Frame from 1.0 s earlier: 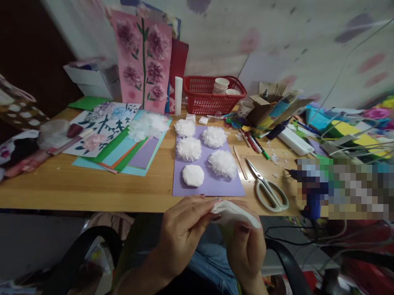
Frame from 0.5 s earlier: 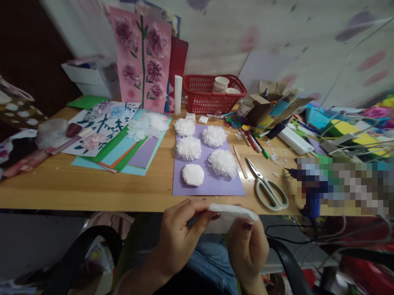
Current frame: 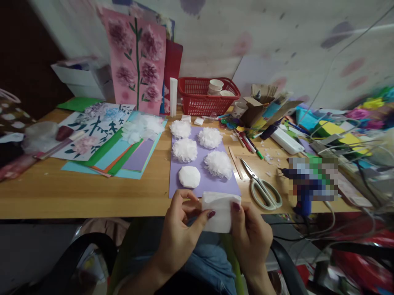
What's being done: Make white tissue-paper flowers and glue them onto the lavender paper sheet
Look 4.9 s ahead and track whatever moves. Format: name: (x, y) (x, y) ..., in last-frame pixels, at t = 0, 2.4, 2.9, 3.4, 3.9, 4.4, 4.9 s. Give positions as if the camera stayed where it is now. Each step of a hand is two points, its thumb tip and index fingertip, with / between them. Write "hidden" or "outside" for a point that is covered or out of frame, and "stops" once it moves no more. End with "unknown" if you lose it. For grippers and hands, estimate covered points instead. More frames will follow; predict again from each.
folded white tissue paper: (220, 211) (184, 163) (201, 181) (204, 183) (203, 182) (211, 192) (208, 190)
white-handled scissors: (259, 184) hidden hidden (235, 219) (232, 220) (239, 221) (239, 221)
left hand: (213, 211)/(197, 204) (180, 181)/(177, 169) (199, 194)/(190, 179) (199, 196)/(188, 169) (198, 195)/(187, 169) (206, 207)/(198, 178) (201, 203)/(193, 177)

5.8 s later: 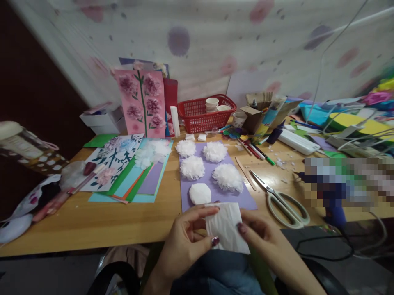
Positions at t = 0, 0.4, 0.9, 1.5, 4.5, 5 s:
folded white tissue paper: (227, 227) (222, 230) (224, 233) (225, 219) (203, 207) (204, 210)
white-handled scissors: (278, 199) (278, 199) (278, 199) (278, 199) (236, 253) (229, 250)
left hand: (220, 241)/(217, 213) (216, 227)/(201, 196) (205, 215)/(197, 199) (220, 222)/(208, 206) (196, 205)/(197, 198) (196, 206)/(200, 201)
right hand: (235, 222)/(223, 219) (226, 238)/(217, 222) (236, 230)/(229, 233) (242, 225)/(232, 227) (267, 254)/(218, 273) (264, 258)/(225, 266)

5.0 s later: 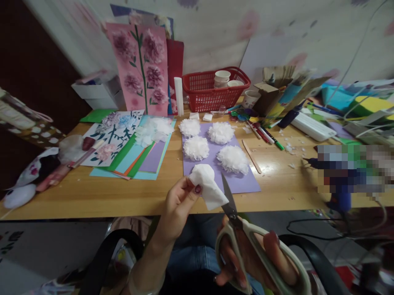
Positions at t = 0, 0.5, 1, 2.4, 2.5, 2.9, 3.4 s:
folded white tissue paper: (209, 188) (221, 198) (213, 194) (226, 209) (227, 211) (227, 214) (223, 213)
white-handled scissors: (239, 229) (244, 229) (275, 182) (292, 178) stops
left hand: (201, 184)/(205, 180) (211, 194)/(214, 195) (204, 190)/(204, 193) (221, 206)/(226, 205) (221, 207)/(228, 207) (212, 211)/(227, 220) (209, 207)/(223, 221)
right hand: (275, 238)/(229, 241) (269, 234)/(216, 226) (269, 189)/(274, 186) (224, 212)/(222, 202) (226, 211)/(224, 202) (230, 208)/(228, 201) (231, 212)/(226, 201)

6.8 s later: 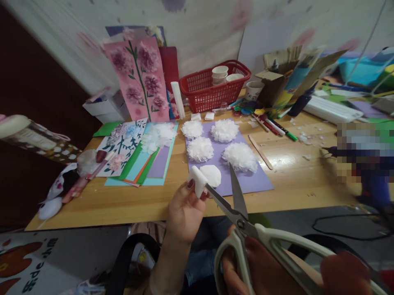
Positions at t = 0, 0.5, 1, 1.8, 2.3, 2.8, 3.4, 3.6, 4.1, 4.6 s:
folded white tissue paper: (199, 180) (217, 200) (212, 199) (178, 154) (201, 108) (222, 105) (220, 56) (214, 38) (212, 49) (198, 41)
white-handled scissors: (250, 234) (240, 234) hidden (293, 135) (259, 85) stops
left hand: (194, 180)/(193, 180) (210, 198)/(207, 202) (207, 195)/(204, 202) (174, 152)/(173, 145) (205, 111)/(197, 109) (220, 105)/(215, 105) (220, 70)/(222, 53) (208, 52)/(213, 51) (198, 59)/(205, 54) (194, 49)/(192, 54)

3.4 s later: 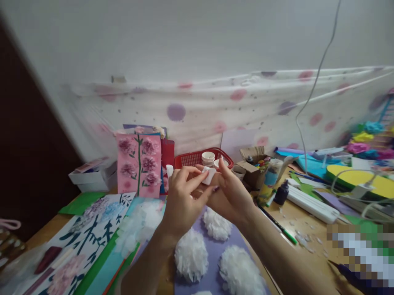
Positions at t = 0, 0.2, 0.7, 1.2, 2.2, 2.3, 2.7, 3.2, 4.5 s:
folded white tissue paper: (209, 175) (203, 162) (202, 167) (191, 166) (197, 170) (198, 174) (193, 176) (193, 184) (187, 188)
white-handled scissors: (250, 247) (250, 247) (250, 247) (250, 247) (250, 247) (250, 247) (291, 283) (280, 262) hidden
left hand: (209, 183)/(210, 171) (199, 169)/(203, 168) (190, 171)/(196, 169) (188, 170)/(186, 170) (200, 178)/(196, 168) (201, 179)/(198, 171) (192, 179)/(191, 173) (188, 187)/(189, 180) (202, 201)/(185, 195)
right hand: (213, 155)/(203, 167) (203, 151)/(200, 159) (200, 159)/(194, 161) (193, 172)/(194, 174) (204, 171)/(193, 176) (204, 173)/(195, 177) (299, 264)/(285, 258) (296, 271)/(293, 269) (197, 192)/(192, 201)

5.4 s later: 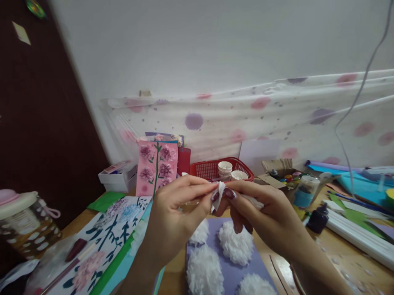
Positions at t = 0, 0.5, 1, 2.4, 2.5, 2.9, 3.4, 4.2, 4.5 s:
folded white tissue paper: (219, 195) (217, 195) (219, 193) (225, 188) (225, 189) (224, 189) (224, 189) (219, 188) (218, 187)
left hand: (211, 194)/(224, 188) (208, 193)/(218, 189) (211, 198)/(206, 205) (207, 199)/(220, 196) (208, 197)/(221, 196) (207, 198)/(220, 194) (206, 199)/(216, 201) (199, 194)/(207, 191) (201, 183)/(196, 179)
right hand: (227, 193)/(210, 198) (215, 201)/(206, 197) (217, 197)/(209, 202) (224, 192)/(223, 204) (224, 191)/(222, 205) (221, 193)/(218, 200) (221, 193)/(214, 196) (221, 194)/(219, 199) (227, 185)/(227, 205)

